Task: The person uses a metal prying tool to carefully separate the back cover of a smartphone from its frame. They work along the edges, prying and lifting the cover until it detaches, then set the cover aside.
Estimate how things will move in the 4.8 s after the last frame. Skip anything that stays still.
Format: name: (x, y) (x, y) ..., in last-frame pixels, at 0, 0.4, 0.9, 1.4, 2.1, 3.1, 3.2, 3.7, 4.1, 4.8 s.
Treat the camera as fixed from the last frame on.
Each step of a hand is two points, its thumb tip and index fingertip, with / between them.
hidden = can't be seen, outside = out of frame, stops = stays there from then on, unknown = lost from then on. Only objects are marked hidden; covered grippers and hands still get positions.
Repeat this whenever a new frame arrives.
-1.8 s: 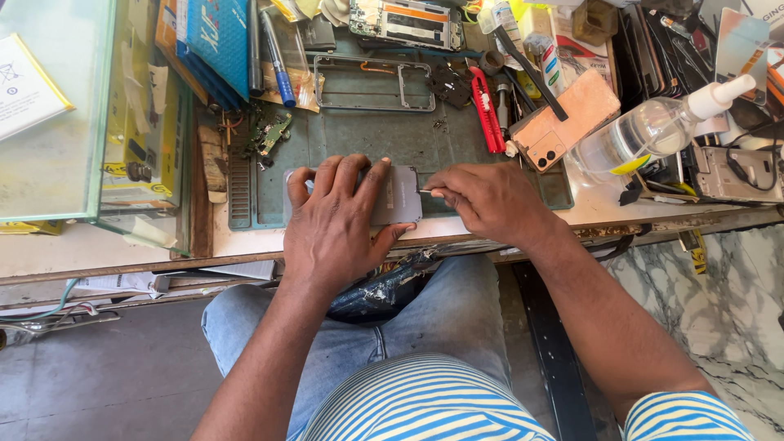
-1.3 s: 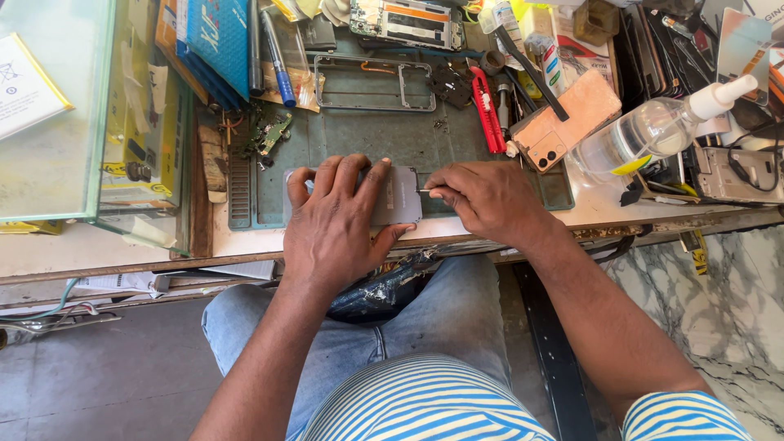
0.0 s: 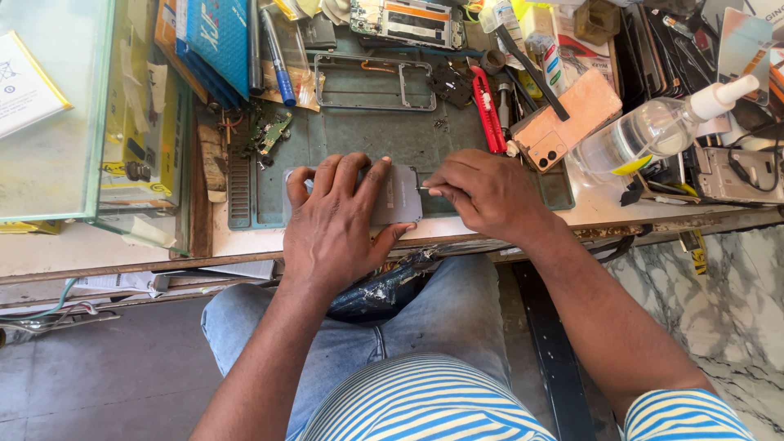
metal tweezers (prying tool): (459, 190) (461, 189) (460, 186) (471, 226) (444, 334) (498, 280) (484, 274) (481, 253) (487, 208) (462, 234)
left hand: (408, 225)/(381, 161) (409, 225)/(381, 160) (408, 225)/(380, 160) (422, 239)/(403, 194) (411, 343)/(398, 343) (327, 326)/(309, 326) (359, 319)/(336, 303) (378, 278)/(361, 276) (394, 221)/(385, 176) (402, 228)/(387, 186)
right hand: (437, 192)/(438, 183) (434, 197)/(440, 180) (437, 185)/(432, 174) (440, 231)/(441, 214) (422, 342)/(435, 329) (471, 283)/(487, 273) (460, 277)/(474, 265) (459, 256)/(463, 239) (479, 204)/(483, 176) (431, 218)/(447, 214)

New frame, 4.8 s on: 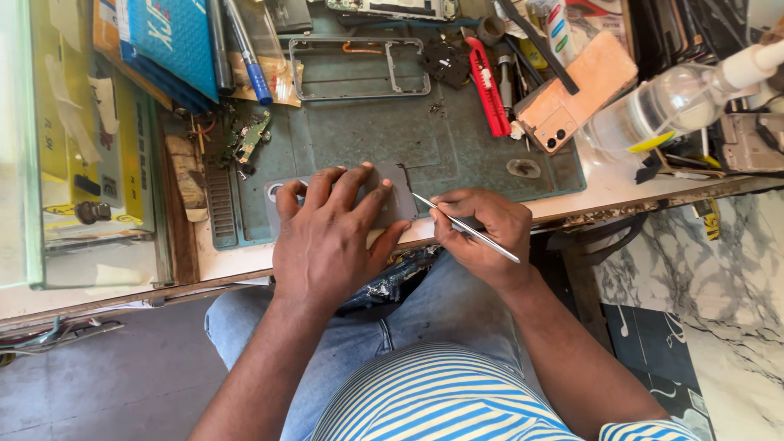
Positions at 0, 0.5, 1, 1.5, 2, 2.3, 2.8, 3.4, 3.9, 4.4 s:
metal tweezers (prying tool): (467, 228) (458, 236) (445, 233) (469, 212) (486, 216) (495, 286) (513, 313) (508, 321) (529, 302) (463, 211)
left hand: (402, 226)/(382, 182) (403, 228)/(383, 186) (402, 229)/(383, 187) (401, 227)/(381, 187) (403, 227)/(381, 178) (420, 287)/(406, 284) (420, 340)/(413, 330) (422, 347)/(413, 345) (410, 342)/(392, 354) (409, 248)/(389, 190)
right hand: (432, 213)/(449, 208) (428, 215)/(441, 213) (422, 214)/(433, 212) (435, 201)/(443, 192) (463, 226)/(455, 201) (468, 299)/(460, 287) (508, 336)/(500, 317) (497, 346)/(494, 323) (530, 319)/(520, 299) (435, 199)/(447, 191)

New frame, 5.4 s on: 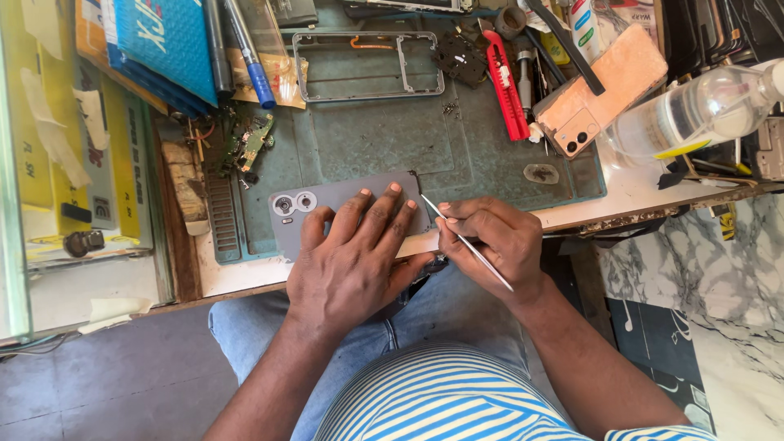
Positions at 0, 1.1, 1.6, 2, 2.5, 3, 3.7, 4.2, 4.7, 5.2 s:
metal tweezers (prying tool): (467, 243) (471, 230) (472, 230) (460, 230) (461, 227) (458, 222) (466, 230) (465, 229) (460, 229) (470, 226)
right hand: (437, 223)/(452, 222) (440, 213)/(454, 213) (439, 212)/(455, 213) (432, 210)/(450, 214) (435, 208)/(453, 212) (435, 204)/(449, 204) (435, 212)/(453, 212) (435, 209)/(452, 213) (433, 208)/(448, 209) (438, 209)/(455, 210)

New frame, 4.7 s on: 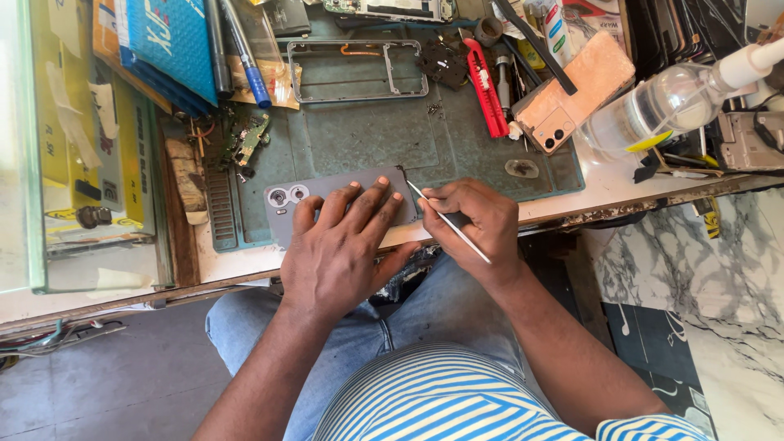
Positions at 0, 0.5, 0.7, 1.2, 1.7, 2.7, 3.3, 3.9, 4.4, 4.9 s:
metal tweezers (prying tool): (448, 222) (458, 219) (484, 221) (457, 228) (459, 229) (454, 227) (453, 229) (452, 228) (486, 258) (490, 301)
left hand: (411, 246)/(393, 195) (410, 245)/(392, 192) (406, 241)/(391, 190) (386, 216)/(379, 163) (389, 218)/(378, 164) (386, 219)/(376, 165) (386, 220)/(376, 166) (385, 219)/(375, 165) (408, 267)/(411, 256) (403, 354)/(385, 362)
right hand: (422, 203)/(436, 204) (428, 204)/(443, 204) (449, 209)/(467, 208) (425, 216)/(444, 218) (425, 215)/(444, 219) (425, 218)/(442, 219) (422, 221)/(441, 222) (424, 222)/(441, 221) (454, 271)/(459, 257) (509, 306)/(500, 296)

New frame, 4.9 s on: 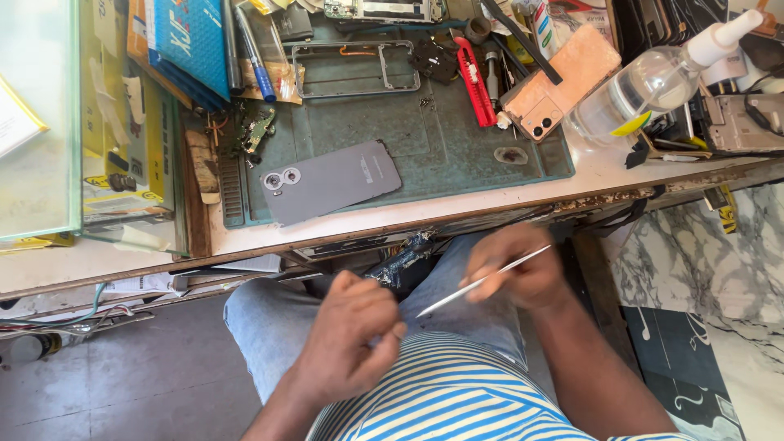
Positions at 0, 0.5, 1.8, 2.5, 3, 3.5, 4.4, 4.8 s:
metal tweezers (prying tool): (483, 281) (497, 193) (444, 190) (443, 194) (445, 200) (441, 202) (437, 196) (432, 193)
left hand: (397, 328)/(381, 337) (391, 262)/(357, 249) (401, 222)/(379, 166) stops
right hand: (499, 284)/(493, 277) (484, 198)/(488, 183) (417, 181)/(425, 175) (415, 184)/(424, 179) (417, 189)/(427, 185) (415, 191)/(426, 187) (413, 185)/(420, 180) (410, 183)/(417, 178)

